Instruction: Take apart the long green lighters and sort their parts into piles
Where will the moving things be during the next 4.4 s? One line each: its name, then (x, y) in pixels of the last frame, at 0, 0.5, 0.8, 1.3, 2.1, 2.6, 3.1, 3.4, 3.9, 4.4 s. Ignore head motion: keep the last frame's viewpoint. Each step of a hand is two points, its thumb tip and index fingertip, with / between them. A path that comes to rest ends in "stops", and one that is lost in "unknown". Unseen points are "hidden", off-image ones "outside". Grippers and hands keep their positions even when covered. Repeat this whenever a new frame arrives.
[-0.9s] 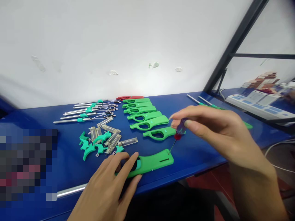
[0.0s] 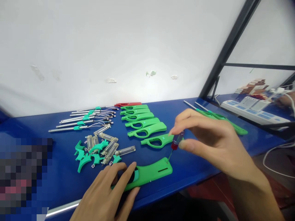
small red-collared screwdriver: (175, 145) (174, 146) (175, 148) (173, 146) (172, 146) (171, 146) (182, 139) (186, 148) (182, 153) (177, 145)
right hand: (174, 144)/(173, 140) (174, 143)/(175, 139) (174, 146)/(173, 143) (173, 145)/(170, 139) (174, 142)/(170, 138) (173, 146)/(167, 136) (182, 134)/(168, 124) (169, 159)/(168, 157) (166, 160)/(168, 164) (156, 148)/(157, 153)

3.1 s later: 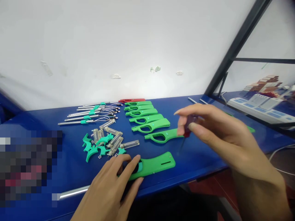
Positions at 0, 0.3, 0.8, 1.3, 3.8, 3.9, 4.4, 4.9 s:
small red-collared screwdriver: (187, 132) (190, 143) (185, 148) (181, 140) (232, 146) (226, 146) (210, 153) hidden
long green lighter body: (149, 166) (149, 166) (149, 167) (150, 168) (173, 182) (172, 173) (167, 174) (164, 175)
teal lighter trigger: (140, 166) (140, 166) (140, 167) (140, 168) (164, 183) (164, 175) (158, 177) (157, 176)
metal nozzle tube with wires: (79, 192) (80, 191) (79, 191) (78, 192) (127, 195) (132, 184) (131, 180) (82, 186)
left hand: (137, 177)/(140, 156) (137, 177)/(141, 156) (135, 177)/(141, 157) (136, 176)/(142, 160) (128, 201)/(128, 203) (130, 190)/(134, 187) (130, 180)/(136, 179) (127, 176)/(136, 174)
right hand: (187, 127)/(173, 118) (172, 153)/(171, 151) (169, 153)/(171, 158) (160, 141)/(161, 147) (197, 175)/(180, 163) (188, 168)/(172, 159) (173, 181)/(163, 163) (150, 185)/(148, 169)

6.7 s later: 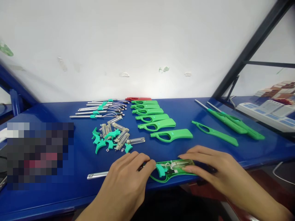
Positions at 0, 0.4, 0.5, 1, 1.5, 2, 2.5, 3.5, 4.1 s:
small red-collared screwdriver: (210, 168) (210, 171) (210, 171) (211, 171) (217, 171) (218, 181) (190, 170) hidden hidden
long green lighter body: (171, 170) (171, 171) (172, 170) (174, 172) (175, 172) (174, 171) (165, 173) (168, 170) (170, 170)
teal lighter trigger: (160, 170) (151, 153) (150, 153) (148, 152) stops
clear fuel tank: (182, 164) (182, 164) (182, 163) (181, 163) (183, 161) (177, 164) (155, 160) (135, 134) (135, 134)
metal nozzle tube with wires: (102, 175) (100, 175) (105, 174) (111, 173) (111, 173) (107, 172) (119, 171) (137, 169) (127, 170)
left hand: (142, 165)/(156, 166) (146, 155)/(152, 148) (154, 160)/(159, 153) (154, 165)/(163, 165) (156, 166)/(162, 164) (161, 168)/(163, 165) (126, 158)/(139, 164) (122, 169)/(138, 169) (114, 185)/(148, 164)
right hand: (185, 165)/(178, 160) (187, 163)/(180, 163) (188, 164)/(181, 163) (187, 162)/(180, 159) (196, 158)/(187, 154) (190, 166)/(178, 162) (163, 163)/(154, 154) (174, 171)/(170, 158) (176, 168)/(170, 163)

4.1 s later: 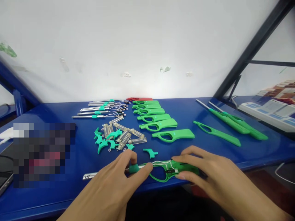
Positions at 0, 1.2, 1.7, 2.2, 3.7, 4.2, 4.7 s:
long green lighter body: (173, 170) (179, 177) (185, 160) (190, 152) (195, 155) (190, 152) (190, 152)
teal lighter trigger: (150, 153) (150, 153) (150, 153) (150, 153) (150, 153) (150, 153) (144, 149)
metal nozzle tube with wires: (129, 169) (122, 176) (125, 158) (76, 115) (88, 117) stops
left hand: (116, 184)/(151, 164) (110, 188)/(149, 172) (105, 173)/(129, 157) (82, 119)/(91, 114) (99, 120)/(100, 116) (132, 159)/(152, 148) (140, 163)/(152, 151)
right hand: (178, 168)/(173, 163) (198, 180)/(187, 165) (201, 170)/(190, 158) (202, 161)/(193, 152) (206, 159)/(196, 152) (220, 136)/(215, 131) (223, 138)/(222, 134)

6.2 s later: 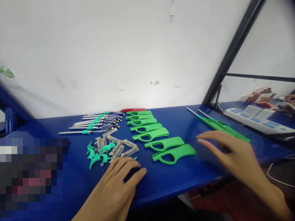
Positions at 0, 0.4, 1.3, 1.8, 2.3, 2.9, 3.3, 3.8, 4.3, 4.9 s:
small red-collared screwdriver: (226, 149) hidden hidden hidden hidden (182, 171) (184, 165) (182, 160) (182, 165) (182, 164)
long green lighter: (215, 126) (217, 126) (190, 158) (153, 200) (151, 192) (151, 189) (150, 188) stops
right hand: (201, 141)/(198, 139) (220, 129)/(224, 131) unknown

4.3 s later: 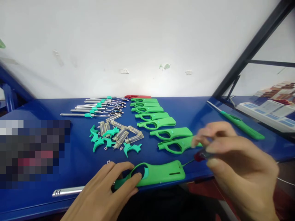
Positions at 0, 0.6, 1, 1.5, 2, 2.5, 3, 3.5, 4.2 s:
small red-collared screwdriver: (199, 157) (200, 155) (202, 156) (200, 152) (201, 155) (201, 154) (198, 148) (197, 146) (198, 150)
right hand: (201, 154)/(205, 151) (209, 154)/(212, 152) (206, 153)/(211, 150) (207, 148)/(212, 140) (196, 155)/(212, 153) (195, 157)/(205, 152) (195, 153)/(201, 134) (192, 154)/(203, 124) (190, 157)/(199, 139)

